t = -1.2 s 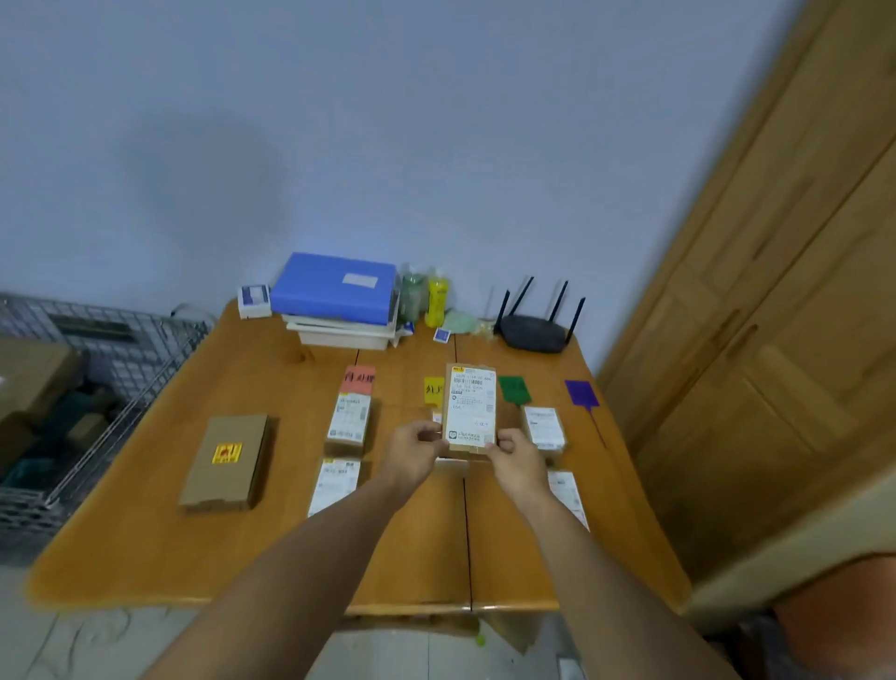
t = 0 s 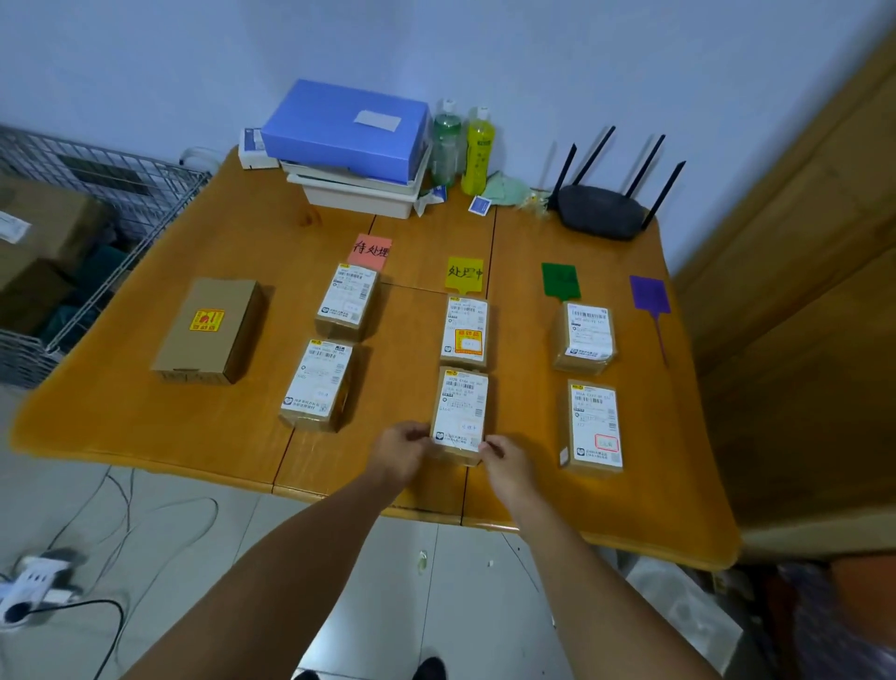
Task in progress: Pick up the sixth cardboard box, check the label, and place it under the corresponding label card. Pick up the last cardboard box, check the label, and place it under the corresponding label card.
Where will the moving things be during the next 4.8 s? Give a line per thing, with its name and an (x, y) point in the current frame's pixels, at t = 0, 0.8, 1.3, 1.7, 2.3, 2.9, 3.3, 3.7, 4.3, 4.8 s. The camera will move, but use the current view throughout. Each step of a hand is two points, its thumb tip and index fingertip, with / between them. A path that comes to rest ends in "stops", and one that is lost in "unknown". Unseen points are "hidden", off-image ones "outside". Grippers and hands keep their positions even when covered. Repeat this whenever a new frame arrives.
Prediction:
flat brown cardboard box with yellow sticker: (209, 329) (209, 329) (209, 329) (209, 329) (209, 329) (209, 329) (209, 329) (205, 324) (170, 268) (43, 131)
left hand: (435, 440)/(434, 432) (315, 58)/(321, 103) outside/(15, 6) outside outside outside/(36, 38) (134, 229)/(143, 236) (188, 317)/(186, 312) (182, 250)/(157, 262) (55, 103)/(135, 165)
right hand: (484, 441)/(482, 437) (483, 67)/(511, 78) outside/(255, 9) outside outside (101, 53)/(174, 44) (175, 246)/(219, 248) (204, 333)/(219, 338) (175, 286)/(195, 266) (9, 175)/(50, 147)

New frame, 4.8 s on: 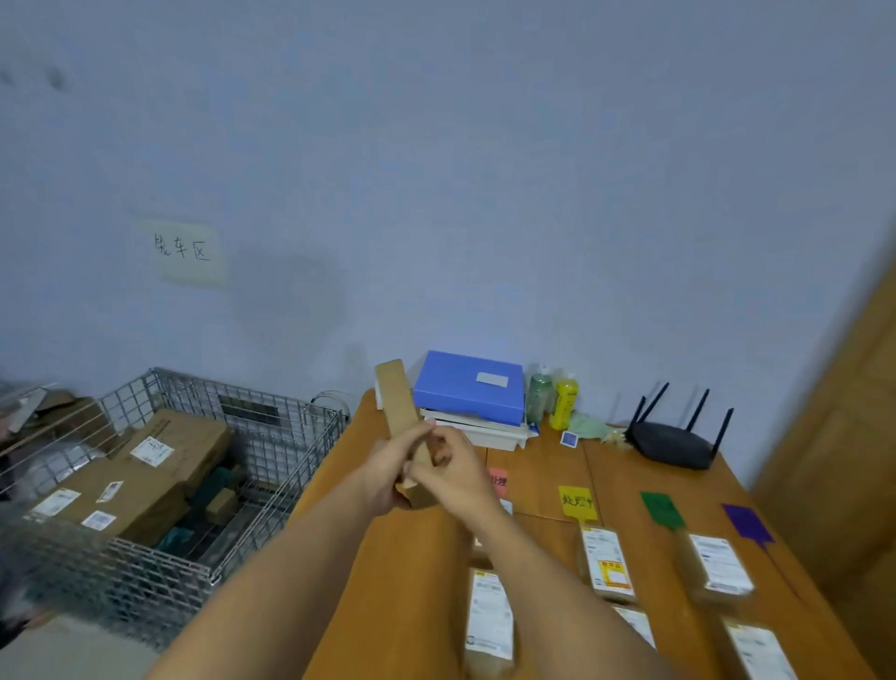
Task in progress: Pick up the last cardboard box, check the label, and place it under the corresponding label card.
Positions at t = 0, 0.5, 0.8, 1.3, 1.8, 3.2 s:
flat brown cardboard box with yellow sticker: (403, 428) (571, 458) (726, 464) outside outside (832, 586)
left hand: (443, 421)/(431, 441) (572, 467)/(554, 460) (724, 463)/(683, 456) outside/(891, 438) outside (792, 589)/(783, 588)
right hand: (409, 461)/(419, 441) (618, 478)/(604, 474) (773, 489)/(750, 474) outside outside (892, 591)/(884, 581)

